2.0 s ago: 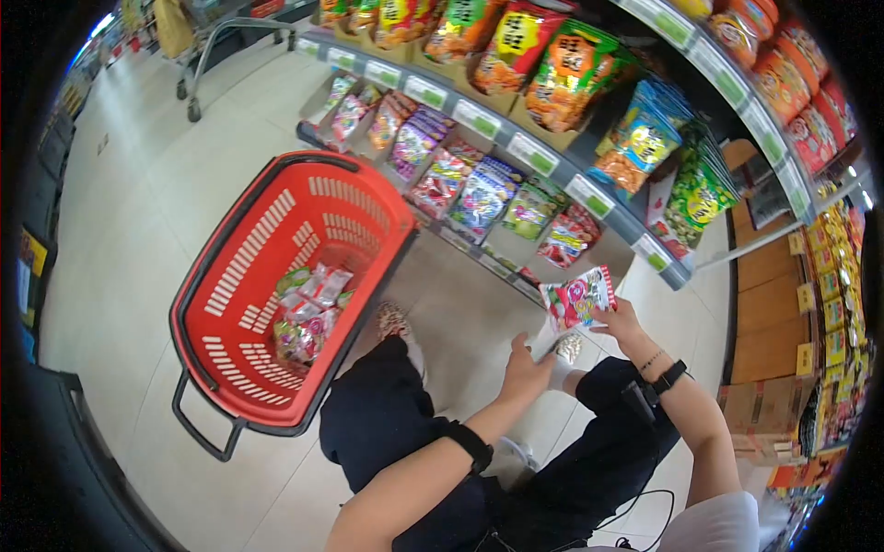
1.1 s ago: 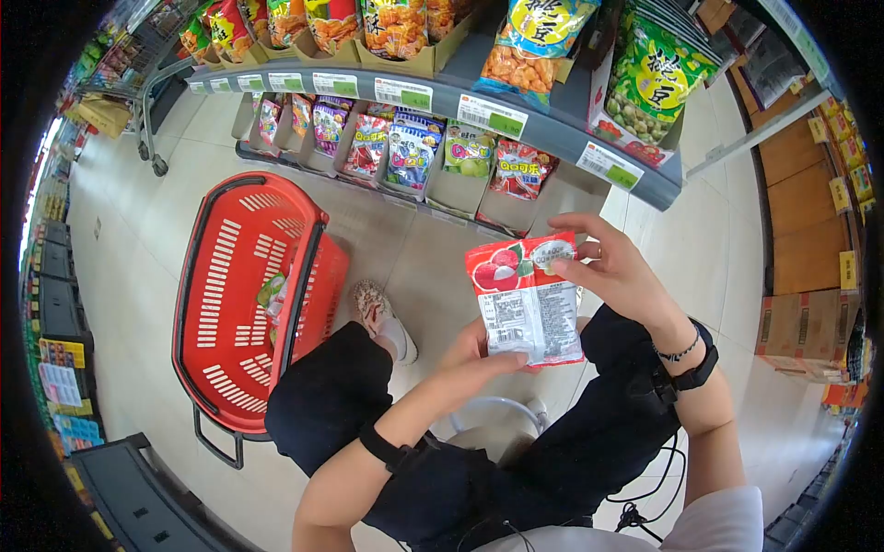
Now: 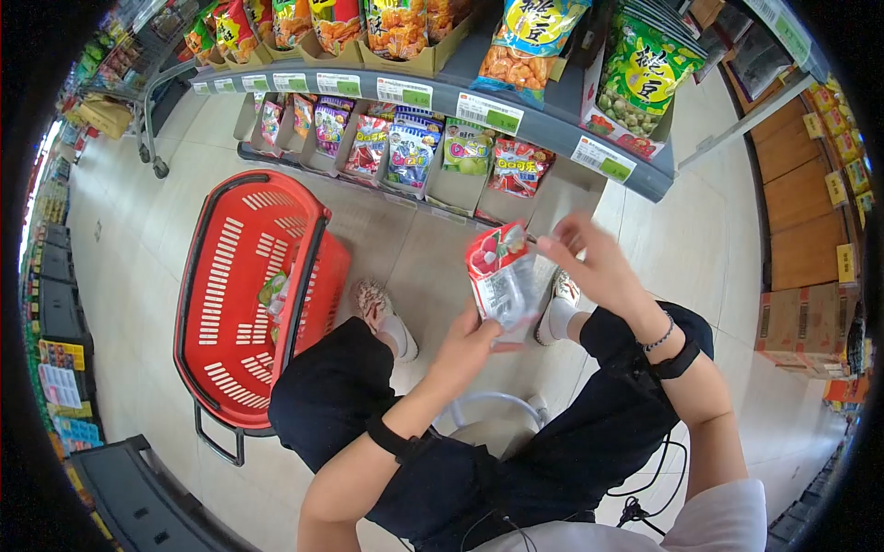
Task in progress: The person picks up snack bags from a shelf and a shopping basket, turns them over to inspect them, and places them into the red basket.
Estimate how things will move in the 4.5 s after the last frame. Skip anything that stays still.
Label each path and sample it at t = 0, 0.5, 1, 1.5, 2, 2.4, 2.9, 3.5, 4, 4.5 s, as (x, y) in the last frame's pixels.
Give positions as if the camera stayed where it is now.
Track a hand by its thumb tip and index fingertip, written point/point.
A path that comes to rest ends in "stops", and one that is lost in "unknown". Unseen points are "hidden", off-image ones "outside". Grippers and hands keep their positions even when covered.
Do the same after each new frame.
pink and white lychee candy bag: (506, 284) (568, 231) (564, 196) (569, 183) stops
pink and white lychee candy bag: hidden hidden hidden hidden hidden (296, 324) (267, 279) (458, 229) (576, 257) (592, 257)
left hand: (506, 329)/(513, 295) (570, 295)/(554, 244) (575, 302)/(565, 271) (440, 220)/(414, 172) (283, 307)/(278, 304) (285, 310)/(284, 309) (173, 267)/(190, 266) (426, 240)/(420, 231) (572, 357)/(596, 341) (582, 357)/(606, 342)
right hand: (542, 249)/(552, 234) (579, 235)/(576, 231) (585, 189)/(583, 180) (477, 205)/(476, 186) (266, 303)/(265, 289) (275, 302)/(277, 285) (247, 288)/(246, 269) (498, 216)/(483, 214) (561, 208)/(565, 217) (583, 207)/(583, 216)

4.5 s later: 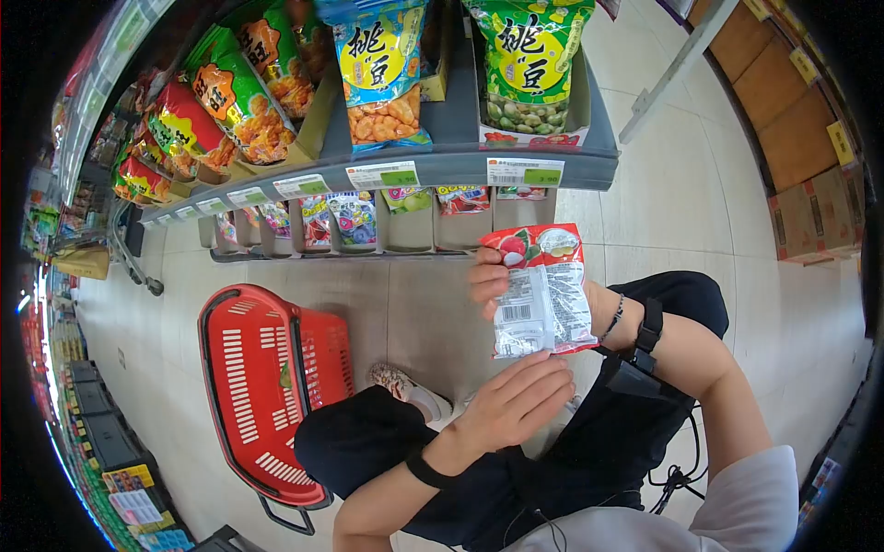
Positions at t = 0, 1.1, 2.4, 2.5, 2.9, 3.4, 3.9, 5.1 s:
pink and white lychee candy bag: (540, 290) (492, 282) (517, 192) stops
pink and white lychee candy bag: hidden hidden hidden hidden hidden hidden (240, 384) (449, 323)
left hand: (552, 400)/(571, 383) (499, 300)/(500, 288) (254, 358)/(261, 325) (206, 392)/(210, 368) (305, 405)/(300, 397) (291, 397)/(290, 395) (239, 396)/(237, 371) (379, 314)/(414, 321)
right hand: (507, 249)/(508, 260) (512, 277)/(505, 272) (369, 287)/(362, 275) (303, 349)/(292, 337) (278, 407)/(283, 391) (280, 406)/(275, 394) (269, 404)/(266, 380) (452, 339)/(464, 332)

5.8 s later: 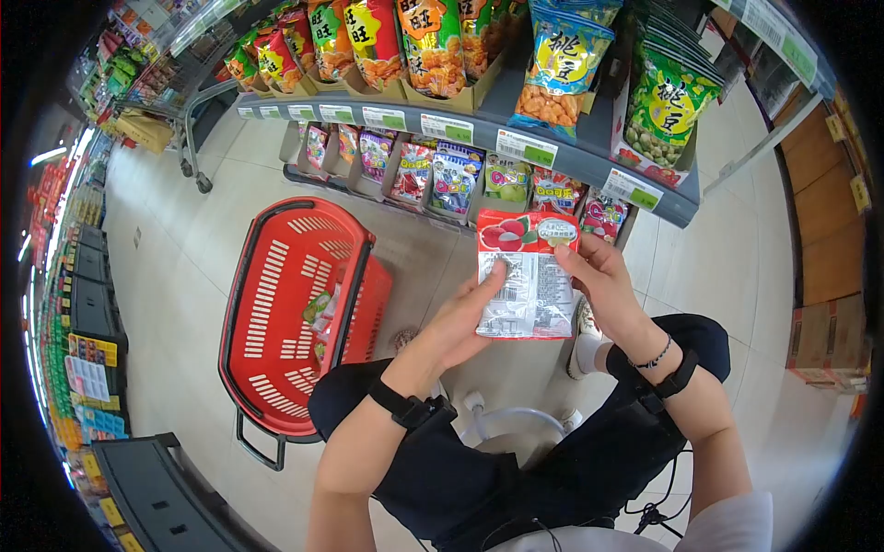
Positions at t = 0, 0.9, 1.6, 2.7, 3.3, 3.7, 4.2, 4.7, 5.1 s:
pink and white lychee candy bag: (526, 275) (526, 270) (594, 266) (593, 234) (600, 225) stops
pink and white lychee candy bag: hidden hidden hidden hidden hidden (337, 359) (296, 288) (404, 228) (423, 216)
left hand: (499, 263)/(525, 267) (530, 289)/(530, 254) (575, 288)/(571, 269) (479, 245)/(473, 217) (315, 363)/(309, 352) (321, 351)/(318, 349) (264, 283)/(263, 264) (371, 232)/(404, 218) (377, 220)/(433, 206)
right hand: (561, 248)/(548, 244) (559, 263)/(564, 245) (617, 259)/(616, 255) (591, 227)/(600, 209) (324, 336)/(319, 322) (327, 334)/(324, 323) (330, 309)/(325, 285) (469, 247)/(467, 216) (470, 229)/(461, 229)

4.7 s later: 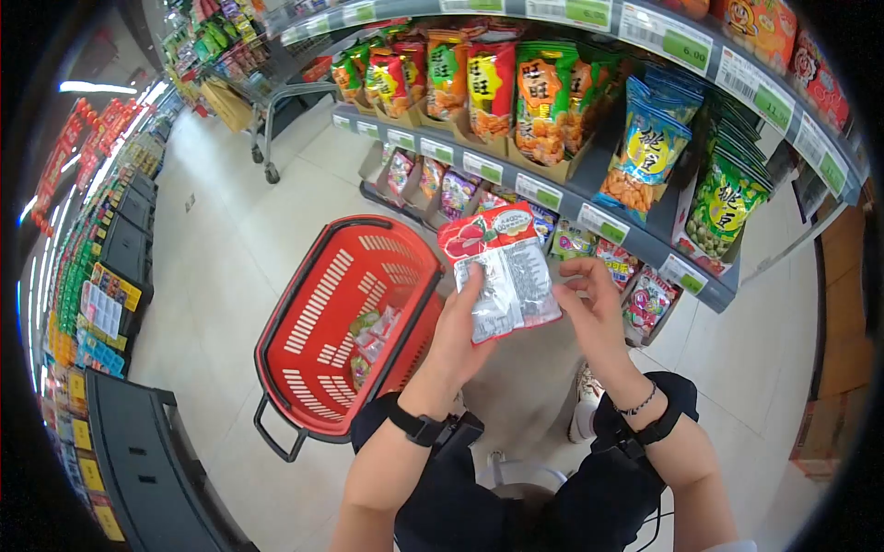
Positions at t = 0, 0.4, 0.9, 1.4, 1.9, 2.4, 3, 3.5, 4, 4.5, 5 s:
pink and white lychee candy bag: (500, 273) (522, 268) (534, 280) (550, 292) (592, 340) (646, 311) (642, 314) (649, 302) stops
red QQ cola candy bag: hidden hidden hidden hidden hidden hidden hidden hidden (357, 345) (385, 330) (370, 305)
red QQ cola candy bag: hidden hidden hidden hidden hidden hidden hidden hidden (393, 323) (393, 323) (385, 299)
left hand: (470, 270)/(498, 264) (485, 262)/(528, 260) (501, 273)/(541, 274) (512, 278)/(545, 281) (588, 380)/(583, 328) (631, 363)/(627, 329) (628, 364)/(627, 330) (502, 292)/(476, 250) (323, 328)/(316, 330) (374, 335)/(371, 341) (358, 309)/(356, 302)
right hand: (552, 301)/(554, 274) (559, 286)/(548, 285) (569, 301)/(556, 301) (578, 311)/(565, 309) (600, 327)/(587, 322) (657, 305)/(655, 302) (665, 305)/(667, 298) (503, 258)/(497, 262) (398, 327)/(393, 312) (391, 330)/(398, 323) (394, 313)/(389, 280)

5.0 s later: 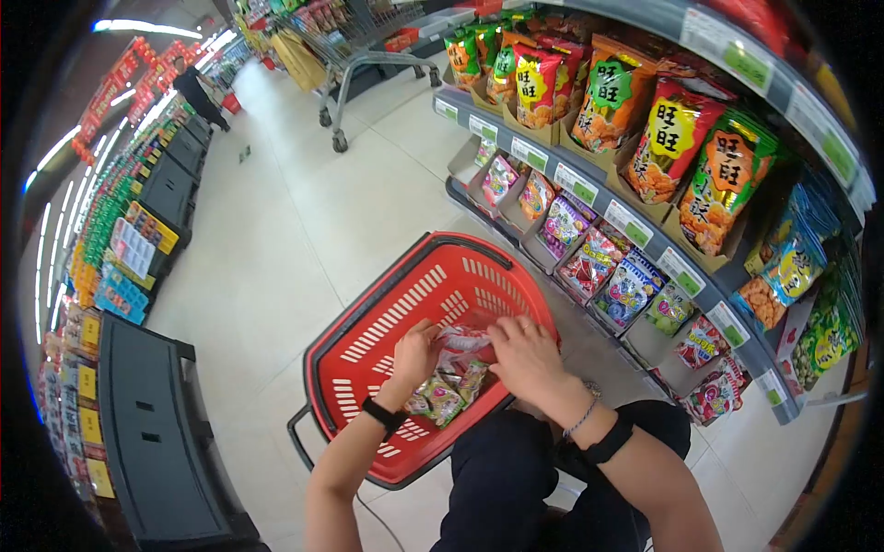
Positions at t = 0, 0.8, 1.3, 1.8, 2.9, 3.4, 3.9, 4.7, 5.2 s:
red QQ cola candy bag: (457, 344) (651, 399) (611, 371) (610, 373) (570, 422) (573, 422) (576, 428) (577, 436) (583, 400)
red QQ cola candy bag: (475, 339) (683, 412) (646, 381) (638, 391) (703, 406) (706, 409) (705, 412) (706, 420) (655, 378)
left hand: (442, 344)/(439, 335) (650, 394)/(652, 371) (636, 369)/(608, 354) (591, 356)/(610, 356) (614, 402)/(624, 435) (622, 407)/(624, 437) (620, 408)/(625, 440) (614, 411)/(626, 448) (603, 378)/(618, 398)
right hand: (494, 371)/(496, 331) (678, 391)/(628, 445) (652, 410)/(639, 383) (659, 407)/(641, 390) (689, 411)/(679, 443) (698, 413)/(679, 451) (693, 414)/(679, 452) (701, 422)/(673, 469) (689, 382)/(663, 381)

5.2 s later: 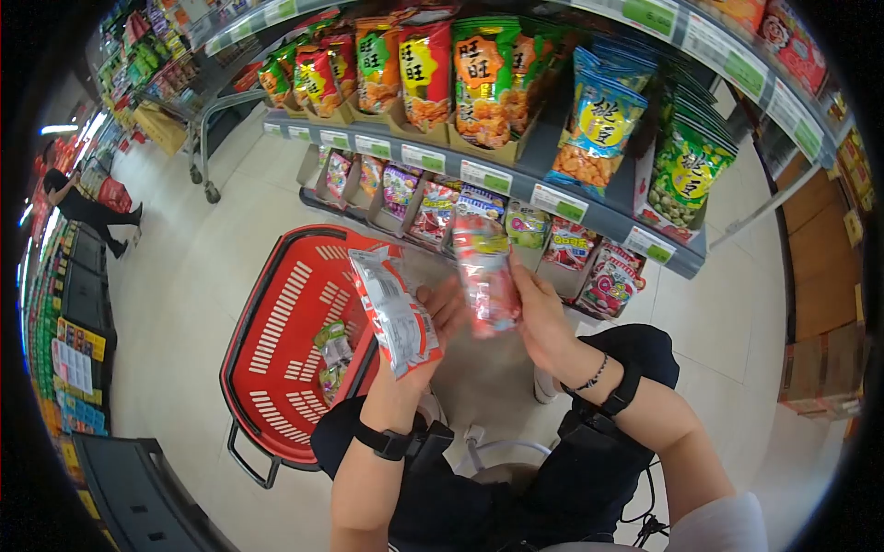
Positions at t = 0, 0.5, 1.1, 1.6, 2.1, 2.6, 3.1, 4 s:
red QQ cola candy bag: (395, 309) (471, 296) (471, 296) (441, 292) (426, 322) (433, 325) (443, 320) (489, 333)
red QQ cola candy bag: (486, 275) (510, 282) (501, 295) (477, 293) (460, 368) (465, 368) (480, 351) (521, 332)
red QQ cola candy bag: (570, 246) (570, 246) (564, 244) (559, 290) (571, 309) (569, 307) (546, 302) (538, 321)
left hand: (405, 283)/(431, 297) (431, 279)/(451, 277) (451, 281)/(473, 280) (402, 264)/(450, 256) (456, 324)/(484, 342) (460, 322)/(488, 339) (439, 297)/(477, 299) (491, 309)/(492, 312)
right hand: (516, 262)/(493, 274) (512, 291)/(504, 288) (569, 239)/(570, 227) (576, 261)/(582, 272) (602, 239)/(603, 273) (596, 240)/(600, 270) (560, 273)/(565, 282) (553, 269)/(545, 270)

